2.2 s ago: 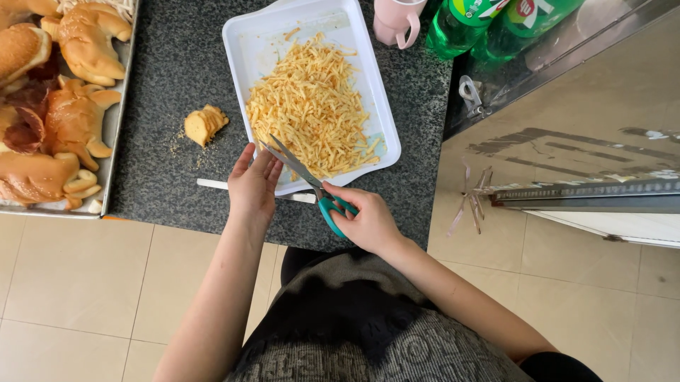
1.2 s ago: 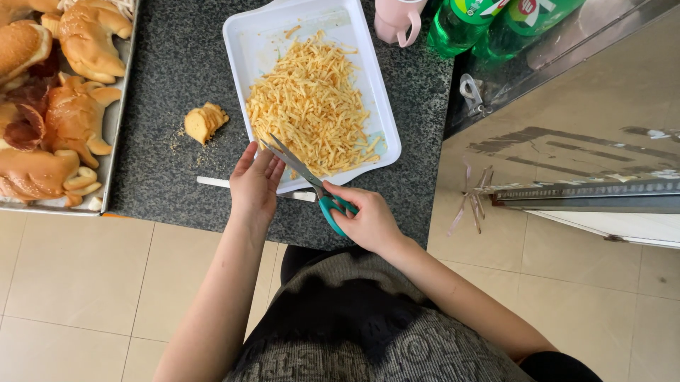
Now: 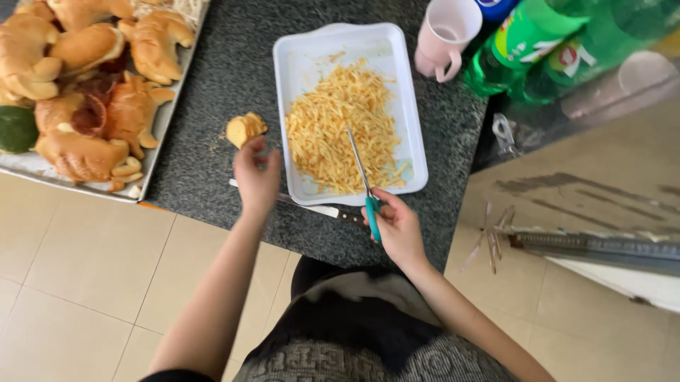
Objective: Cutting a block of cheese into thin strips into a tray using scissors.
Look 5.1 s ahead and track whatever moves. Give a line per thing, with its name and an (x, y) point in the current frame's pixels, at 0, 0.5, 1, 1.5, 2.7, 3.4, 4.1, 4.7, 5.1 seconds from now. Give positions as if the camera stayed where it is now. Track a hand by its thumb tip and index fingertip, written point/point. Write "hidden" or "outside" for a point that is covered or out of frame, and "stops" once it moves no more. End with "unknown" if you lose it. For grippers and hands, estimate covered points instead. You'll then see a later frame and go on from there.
teal-handled scissors: (368, 192) (370, 192) (370, 184) (371, 177) (351, 199) stops
yellow cheese slice: hidden hidden (215, 136) (238, 147) (308, 155) stops
left hand: (276, 154)/(262, 140) (251, 140)/(231, 112) (217, 142)/(203, 120) (229, 143)/(221, 134) (310, 153)/(296, 134) stops
right hand: (365, 212)/(371, 191) (366, 212)/(371, 192) (367, 206)/(372, 187) (372, 199)/(377, 177) (356, 224)/(356, 197) stops

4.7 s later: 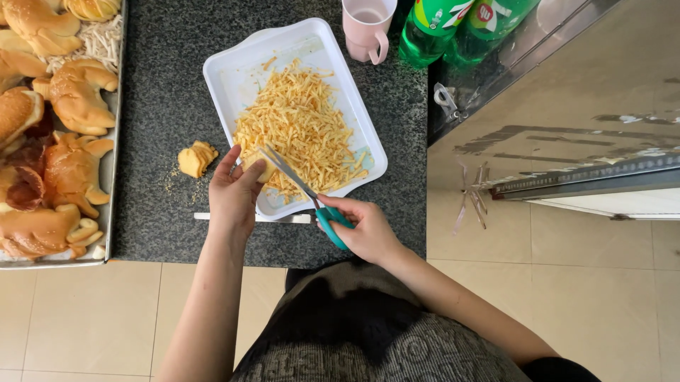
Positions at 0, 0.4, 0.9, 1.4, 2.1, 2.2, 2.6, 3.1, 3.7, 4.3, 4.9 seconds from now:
left hand: (259, 162)/(241, 146) (258, 162)/(241, 147) (257, 162)/(238, 147) (252, 166)/(237, 149) (255, 167)/(240, 151) (255, 167)/(240, 152) (255, 167)/(240, 152) (253, 168)/(237, 155) (252, 169)/(241, 156) (252, 169)/(239, 158) (247, 169)/(242, 162)

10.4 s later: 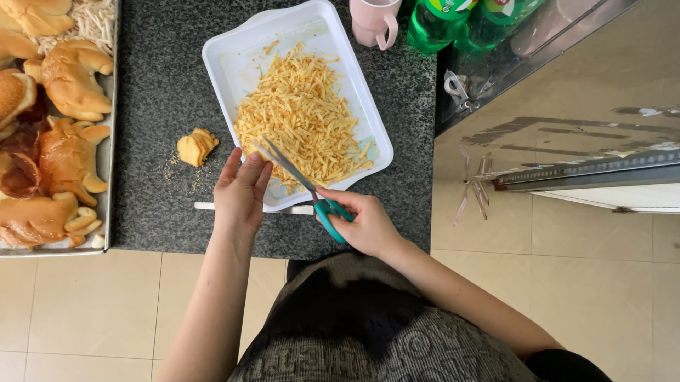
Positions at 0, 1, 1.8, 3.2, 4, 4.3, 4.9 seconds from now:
teal-handled scissors: (313, 191) (313, 190) (312, 191) (330, 178) (375, 161) (379, 157) (379, 155)
yellow cheese slice: hidden hidden hidden hidden (189, 156) (193, 154) (216, 164)
left hand: (252, 158)/(241, 150) (256, 158)/(245, 149) (255, 158)/(242, 147) (262, 168)/(240, 144) (202, 166)/(179, 143) (200, 171)/(179, 135) (217, 168)/(213, 165)
right hand: (325, 217)/(316, 190) (326, 216)/(316, 189) (326, 215)/(316, 189) (334, 204)/(334, 177) (376, 184)/(385, 159) stops

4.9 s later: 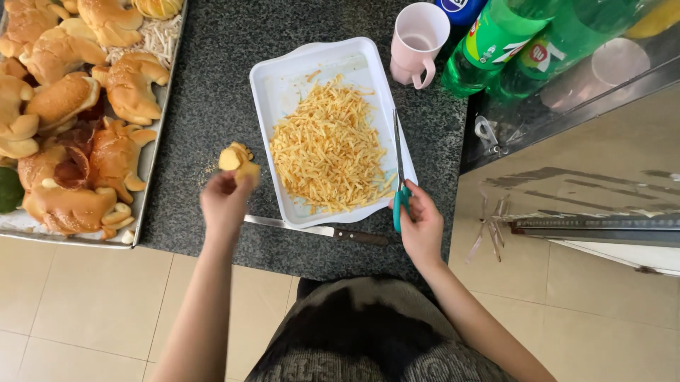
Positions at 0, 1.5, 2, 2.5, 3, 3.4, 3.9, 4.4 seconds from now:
teal-handled scissors: (402, 180) (341, 202) (342, 205) (342, 203) (343, 206) (337, 204) stops
yellow cheese slice: (246, 174) (293, 164) (290, 165) (295, 165) (294, 164) (292, 171) stops
left hand: (248, 178)/(244, 175) (292, 164)/(298, 160) stops
right hand: (397, 204)/(407, 181) (349, 230)/(350, 201) (352, 229)/(348, 202) (351, 230)/(347, 202) (351, 231)/(348, 203) (346, 232)/(343, 203) stops

